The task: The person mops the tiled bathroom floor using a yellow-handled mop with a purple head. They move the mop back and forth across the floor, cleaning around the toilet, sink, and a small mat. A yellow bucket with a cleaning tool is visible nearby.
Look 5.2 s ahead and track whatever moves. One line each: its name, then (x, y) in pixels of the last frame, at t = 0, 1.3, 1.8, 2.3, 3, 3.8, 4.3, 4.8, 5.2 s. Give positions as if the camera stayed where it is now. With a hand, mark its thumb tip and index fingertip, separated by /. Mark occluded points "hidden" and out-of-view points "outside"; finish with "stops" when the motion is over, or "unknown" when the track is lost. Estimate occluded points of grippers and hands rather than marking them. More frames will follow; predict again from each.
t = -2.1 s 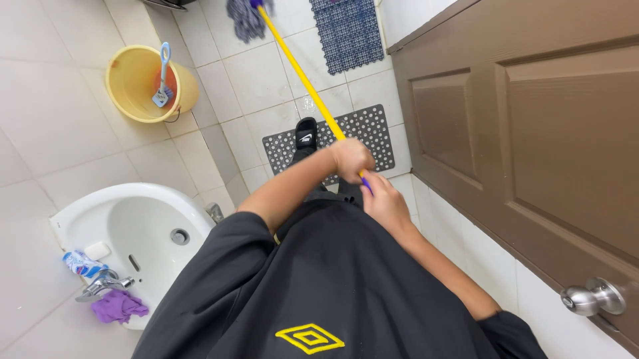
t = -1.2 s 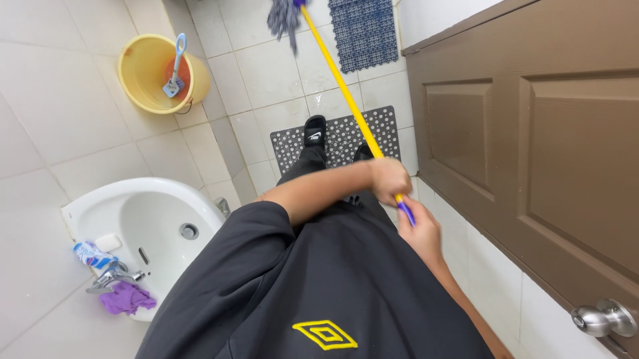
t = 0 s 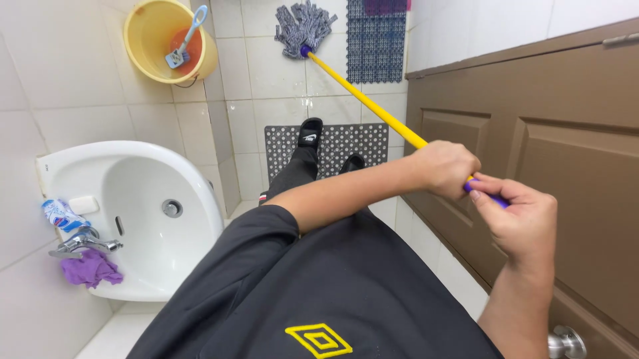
yellow-handled string mop: (371, 105) (386, 153) (371, 114) (356, 80) (362, 101) outside outside outside outside
left hand: (468, 192)/(462, 182) (441, 267)/(435, 258) (412, 218)/(409, 210) (378, 165)/(375, 158) (384, 220)/(383, 211) (367, 3)/outside outside outside outside
right hand: (478, 194)/(478, 182) (446, 279)/(456, 264) (417, 224)/(423, 211) (384, 176)/(391, 158) (389, 230)/(397, 216) outside outside outside outside

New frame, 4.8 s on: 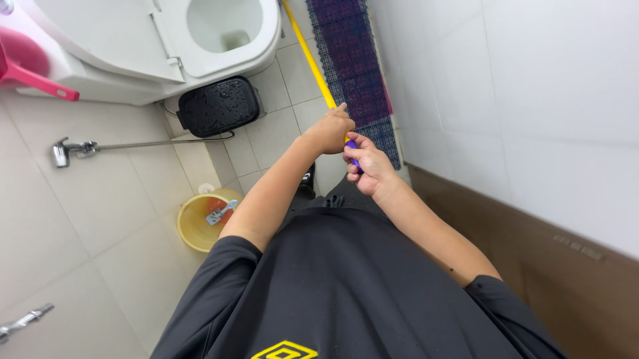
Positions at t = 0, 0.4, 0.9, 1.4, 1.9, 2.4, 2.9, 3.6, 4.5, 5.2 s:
yellow-handled string mop: (308, 55) (325, 142) (376, 235) (348, 160) (290, 71) (299, 25) (332, 33) (280, 189) (264, 88) (302, 169)
left hand: (347, 141)/(348, 138) (360, 223)/(358, 214) (410, 338)/(403, 318) (373, 243)/(374, 239) (346, 122)/(335, 118) (397, 48)/(373, 39) outside (302, 115)/(306, 127) outside (278, 87)/(285, 91)
right hand: (347, 150)/(350, 137) (368, 238)/(366, 227) outside/(421, 341) (384, 263)/(388, 249) (324, 144)/(333, 129) outside/(423, 12) outside (286, 96)/(303, 104) outside (249, 57)/(274, 56)

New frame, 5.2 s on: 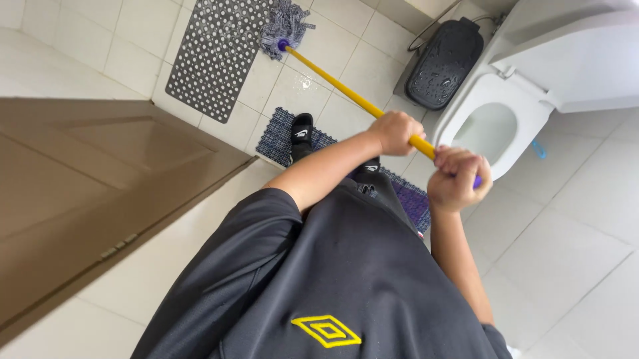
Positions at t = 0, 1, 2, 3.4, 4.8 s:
yellow-handled string mop: (354, 97) (364, 125) (406, 113) (386, 96) (425, 120)
left hand: (423, 139)/(415, 141) (445, 159)/(444, 157) (525, 139)/(521, 137) (503, 90)/(501, 85) (499, 163)/(503, 162)
right hand: (481, 156)/(458, 170) (528, 168)/(508, 178) outside/(625, 147) (620, 59)/(596, 78) (595, 188)/(583, 206)

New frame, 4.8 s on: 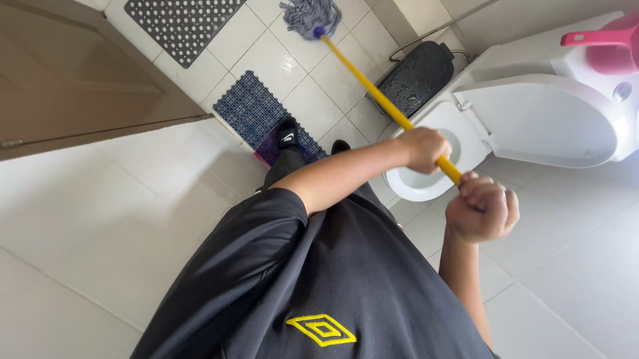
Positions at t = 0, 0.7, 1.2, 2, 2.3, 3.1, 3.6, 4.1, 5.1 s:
yellow-handled string mop: (379, 98) (336, 103) (439, 143) (409, 80) (385, 110) (371, 55) (440, 114) (408, 104) outside
left hand: (433, 163)/(437, 163) (391, 134)/(386, 137) (467, 203)/(465, 202) (436, 142)/(433, 141) (412, 205)/(408, 201) (386, 135)/(390, 133) (459, 191)/(454, 187) (417, 188)/(418, 188) (404, 19)/outside
right hand: (500, 191)/(487, 206) (441, 151)/(437, 165) (537, 259)/(525, 264) (487, 168)/(472, 178) (495, 274)/(461, 257) (422, 162)/(411, 161) (506, 236)/(483, 235) (466, 235)/(443, 234) (419, 3)/(411, 6)

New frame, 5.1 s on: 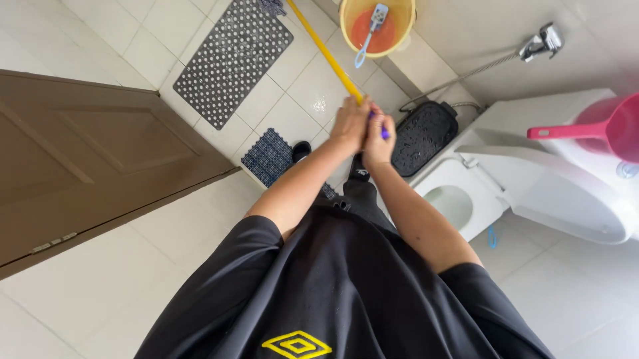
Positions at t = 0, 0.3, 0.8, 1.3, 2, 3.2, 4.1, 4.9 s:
yellow-handled string mop: (324, 52) (293, 29) (345, 99) (317, 48) (290, 39) (352, 111) (317, 110) (417, 208)
left hand: (371, 123)/(369, 95) (340, 96)/(336, 81) (407, 188)/(405, 173) (390, 125)/(384, 129) (364, 110)/(366, 103) (399, 200)/(397, 201) (378, 198)/(376, 187) (473, 281)/(470, 275)
right hand: (379, 114)/(374, 115) (335, 96)/(335, 95) (423, 191)/(409, 197) (396, 130)/(384, 131) (361, 105)/(350, 106) (427, 221)/(424, 217) (393, 216)/(380, 215) (555, 355)/(518, 334)

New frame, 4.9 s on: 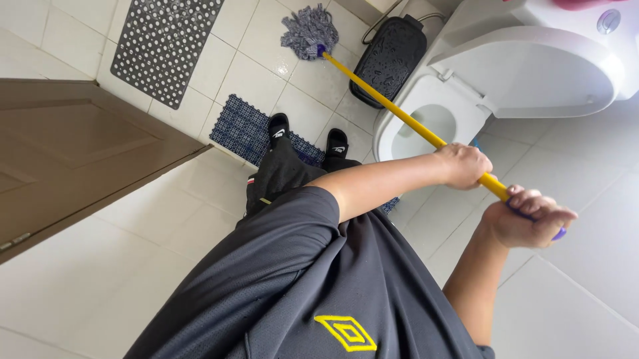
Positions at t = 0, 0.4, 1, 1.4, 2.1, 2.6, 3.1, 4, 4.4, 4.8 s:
yellow-handled string mop: (407, 120) (339, 82) (375, 113) (422, 146) (343, 86) (405, 133) (327, 104) (367, 137) (368, 136) (349, 149)
left hand: (479, 181)/(475, 176) (401, 142)/(405, 122) (389, 148)/(395, 130) (421, 181)/(414, 170) (403, 149)/(394, 144) (481, 182)/(474, 180) (409, 123)/(411, 123) (434, 182)/(431, 181) (414, 201)/(411, 200) (380, 218)/(379, 214)
right hand: (578, 221)/(536, 215) (466, 161)/(445, 167) (523, 228)/(490, 228) (574, 256)/(538, 252) (440, 172)/(429, 177) (589, 221)/(562, 229) (508, 115)/(486, 129) (526, 247)/(484, 243) (468, 277)/(446, 265) (412, 291)/(394, 282)

